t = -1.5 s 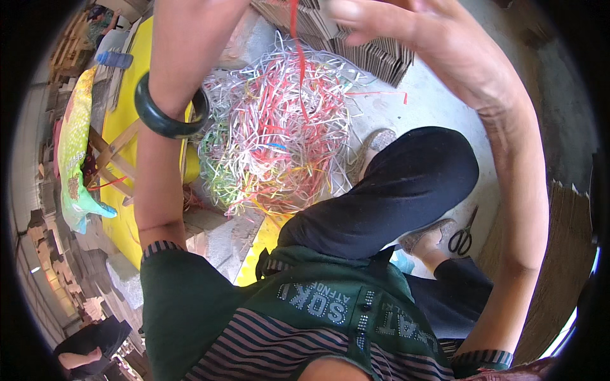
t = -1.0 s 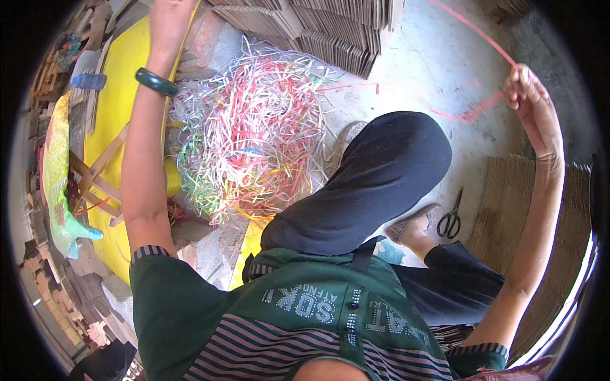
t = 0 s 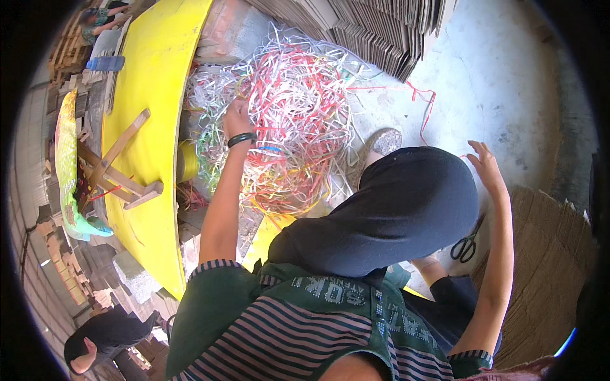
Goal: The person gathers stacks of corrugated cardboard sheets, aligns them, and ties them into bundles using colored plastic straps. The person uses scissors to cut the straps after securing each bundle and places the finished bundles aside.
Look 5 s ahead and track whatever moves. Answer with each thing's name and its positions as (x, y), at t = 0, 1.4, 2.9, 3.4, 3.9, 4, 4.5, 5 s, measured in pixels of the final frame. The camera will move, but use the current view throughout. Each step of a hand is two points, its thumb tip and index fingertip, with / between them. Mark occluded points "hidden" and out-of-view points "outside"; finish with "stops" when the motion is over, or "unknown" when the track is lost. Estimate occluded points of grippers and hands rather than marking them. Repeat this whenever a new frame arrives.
red plastic strap: hidden (303, 23) (442, 178) (438, 173) stops
left hand: (246, 104)/(244, 103) (242, 62)/(245, 65) (366, 106)/(367, 105) (406, 114)/(412, 112) (462, 132)/(472, 124) (501, 173)/(509, 166) (526, 301)/(525, 289) (527, 303)/(528, 300)
right hand: (470, 156)/(471, 141) (443, 98)/(426, 57) (483, 221)/(481, 220) (463, 251)/(471, 243) (474, 309)/(485, 307) (493, 327)/(506, 327) (516, 311)/(530, 317) (516, 316)/(529, 324)

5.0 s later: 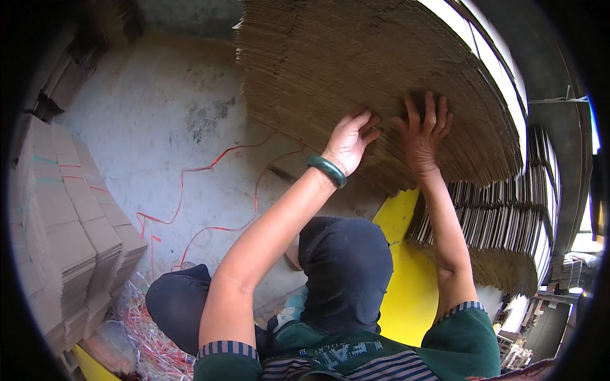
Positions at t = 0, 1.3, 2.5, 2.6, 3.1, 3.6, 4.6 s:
stack of brown corrugated cardboard sheets: (448, 67) (395, 59) (113, 176) (129, 172) (133, 176) (140, 181) (197, 213)
left hand: (368, 113)/(369, 104) (337, 100)/(364, 109) (60, 168)/(68, 152) (85, 174)/(91, 161) (98, 187)/(98, 177) (96, 188)/(99, 174) (163, 216)/(184, 221)
right hand: (395, 118)/(406, 97) (452, 120)/(482, 66) (150, 146)/(161, 87) (168, 159)/(176, 107) (175, 159)/(189, 110) (182, 152)/(196, 108) (216, 189)/(237, 168)

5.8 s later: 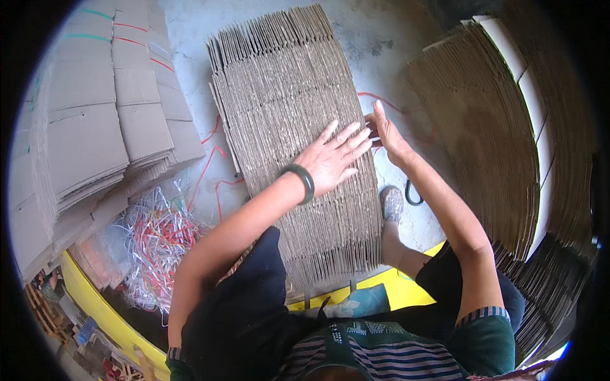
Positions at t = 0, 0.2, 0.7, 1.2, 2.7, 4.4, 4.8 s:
left hand: (356, 172)/(370, 140) (361, 171)/(374, 141) (365, 172)/(373, 143) stops
right hand: (378, 101)/(358, 123) (372, 98)/(358, 122) (325, 46)/(344, 35) (334, 48)/(330, 24) (313, 54)/(310, 43) (289, 59)/(278, 49) (272, 63)/(277, 48)

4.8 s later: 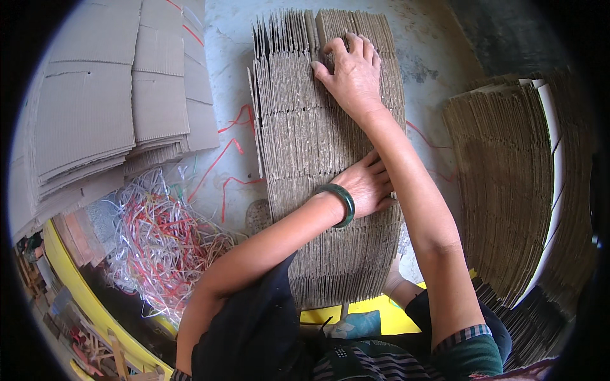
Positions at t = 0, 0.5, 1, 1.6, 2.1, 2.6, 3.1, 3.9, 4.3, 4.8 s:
red plastic strap: (243, 110) (243, 110) (243, 110) (243, 110) (243, 110) (243, 110) (243, 110) (243, 110) (247, 127) (276, 109)
stack of brown corrugated cardboard sheets: (330, 152) (326, 151) (320, 152) (317, 151) (310, 153) (337, 162) (342, 166) (328, 170) stops
left hand: (392, 204)/(396, 181) (393, 202)/(398, 181) (397, 189)/(411, 167) (396, 186)/(398, 177) (399, 194)/(415, 173) (392, 191)/(403, 171) (291, 137)/(293, 113) (259, 134)/(259, 134) (250, 123)/(263, 126) (271, 125)/(265, 111)
right hand: (320, 63)/(330, 48) (323, 67)/(305, 49) (301, 64)/(312, 47) (306, 66)/(293, 49) (285, 65)/(291, 43) (339, 70)/(342, 45) (395, 129)/(391, 129) (403, 124)/(391, 119) (423, 126)/(414, 123) (387, 137)/(390, 135)

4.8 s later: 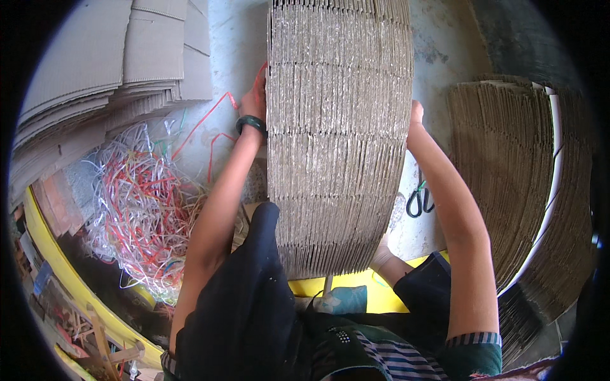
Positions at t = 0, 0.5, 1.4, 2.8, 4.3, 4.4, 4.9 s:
red plastic strap: (261, 70) (240, 107) (346, 105) (281, 104) (267, 102) stops
left hand: (251, 90)/(245, 76) (232, 91)/(240, 94) (262, 92)/(270, 93) (273, 105)/(274, 102) (244, 90)/(257, 102) (245, 89)/(256, 100) (242, 91)/(248, 102)
right hand: (368, 109)/(370, 107) (399, 93)/(398, 98) (280, 117)/(279, 111) (285, 106)/(292, 96) (276, 105)/(286, 106) (276, 105)/(285, 104) (283, 104)/(293, 101)

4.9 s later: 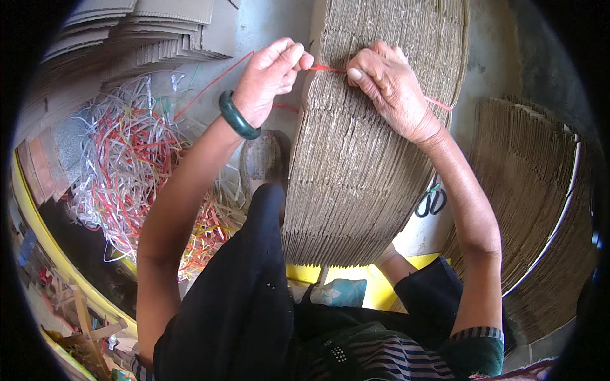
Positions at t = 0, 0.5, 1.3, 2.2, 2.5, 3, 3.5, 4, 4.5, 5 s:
red plastic strap: (332, 70) (320, 65) (319, 67) (313, 63) (317, 67) (372, 78) stops
red plastic strap: (285, 107) (285, 107) (285, 107) (285, 107) (285, 107) (285, 107) (268, 99) (283, 106) (449, 160) (379, 142)
left hand: (297, 46)/(301, 60) (306, 55)/(312, 60) (306, 66)/(304, 66) (306, 66)/(297, 52) (293, 84)/(296, 80) (250, 113)/(250, 92) (261, 95)/(259, 91) (264, 88)/(266, 84) (282, 111)/(291, 117) (334, 143)/(337, 121)
right hand: (346, 74)/(356, 74) (312, 48)/(308, 55) (323, 65)/(324, 59) (320, 64)/(319, 54) (328, 64)/(328, 55) (457, 101)/(463, 87) (436, 153)/(435, 147) (458, 146)/(456, 145) (457, 167)/(452, 177) (292, 149)/(296, 135)

